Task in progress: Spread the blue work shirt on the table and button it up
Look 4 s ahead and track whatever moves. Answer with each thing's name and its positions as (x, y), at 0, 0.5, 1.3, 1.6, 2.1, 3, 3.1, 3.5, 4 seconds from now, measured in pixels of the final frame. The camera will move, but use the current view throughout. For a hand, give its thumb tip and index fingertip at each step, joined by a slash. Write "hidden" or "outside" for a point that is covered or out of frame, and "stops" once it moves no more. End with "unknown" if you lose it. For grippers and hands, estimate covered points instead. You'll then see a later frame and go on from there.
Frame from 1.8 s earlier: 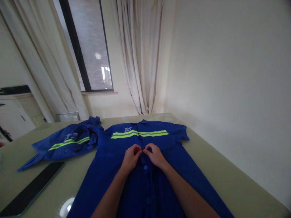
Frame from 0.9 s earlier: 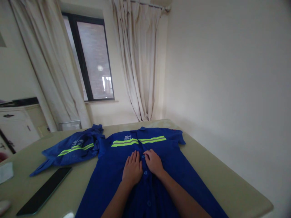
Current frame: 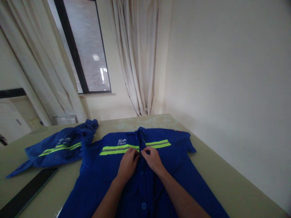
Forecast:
blue work shirt with reflective stripes: (142, 178) (143, 179) (142, 176) (142, 176) (142, 177) (140, 183) (141, 181) (140, 182) (139, 183)
left hand: (137, 156)/(139, 156) (135, 156)/(139, 156) (136, 155)/(139, 155) (138, 154)/(140, 153) (138, 158)/(142, 154) (133, 162)/(134, 160) (133, 154)/(133, 153) (135, 151)/(137, 152) (135, 151)/(136, 152)
right hand: (142, 151)/(142, 153) (142, 155)/(140, 156) (143, 154)/(139, 154) (142, 155)/(138, 154) (141, 153)/(140, 154) (141, 150)/(139, 151) (142, 148)/(140, 150) (139, 150)/(137, 148) (141, 152)/(137, 148)

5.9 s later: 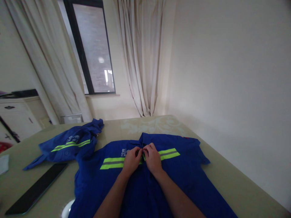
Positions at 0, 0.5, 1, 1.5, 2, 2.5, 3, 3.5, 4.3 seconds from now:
blue work shirt with reflective stripes: (143, 183) (144, 183) (143, 183) (141, 180) (139, 179) (139, 181) (139, 181) (138, 178) (139, 178)
left hand: (143, 149)/(143, 153) (141, 152)/(143, 154) (138, 152)/(141, 146) (134, 136)/(134, 135) (132, 136)/(132, 141) (135, 142)/(132, 146) (132, 143)/(129, 142) (127, 126)/(125, 122) (123, 147)/(127, 145)
right hand: (146, 150)/(143, 152) (146, 150)/(145, 152) (146, 151)/(143, 150) (133, 163)/(135, 153) (134, 164)/(134, 155) (135, 164)/(135, 155) (135, 164)/(135, 156) (134, 164)/(134, 155) (136, 154)/(139, 143)

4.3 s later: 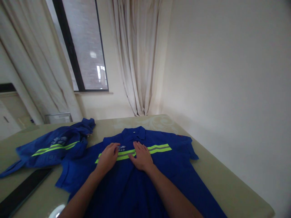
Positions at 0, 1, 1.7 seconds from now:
blue work shirt with reflective stripes: (133, 179) (140, 178) (142, 177)
left hand: (116, 148)/(120, 146) (98, 175)/(115, 164) (102, 176)/(117, 167)
right hand: (130, 154)/(134, 143) (130, 150)/(133, 141) (125, 132)/(127, 140)

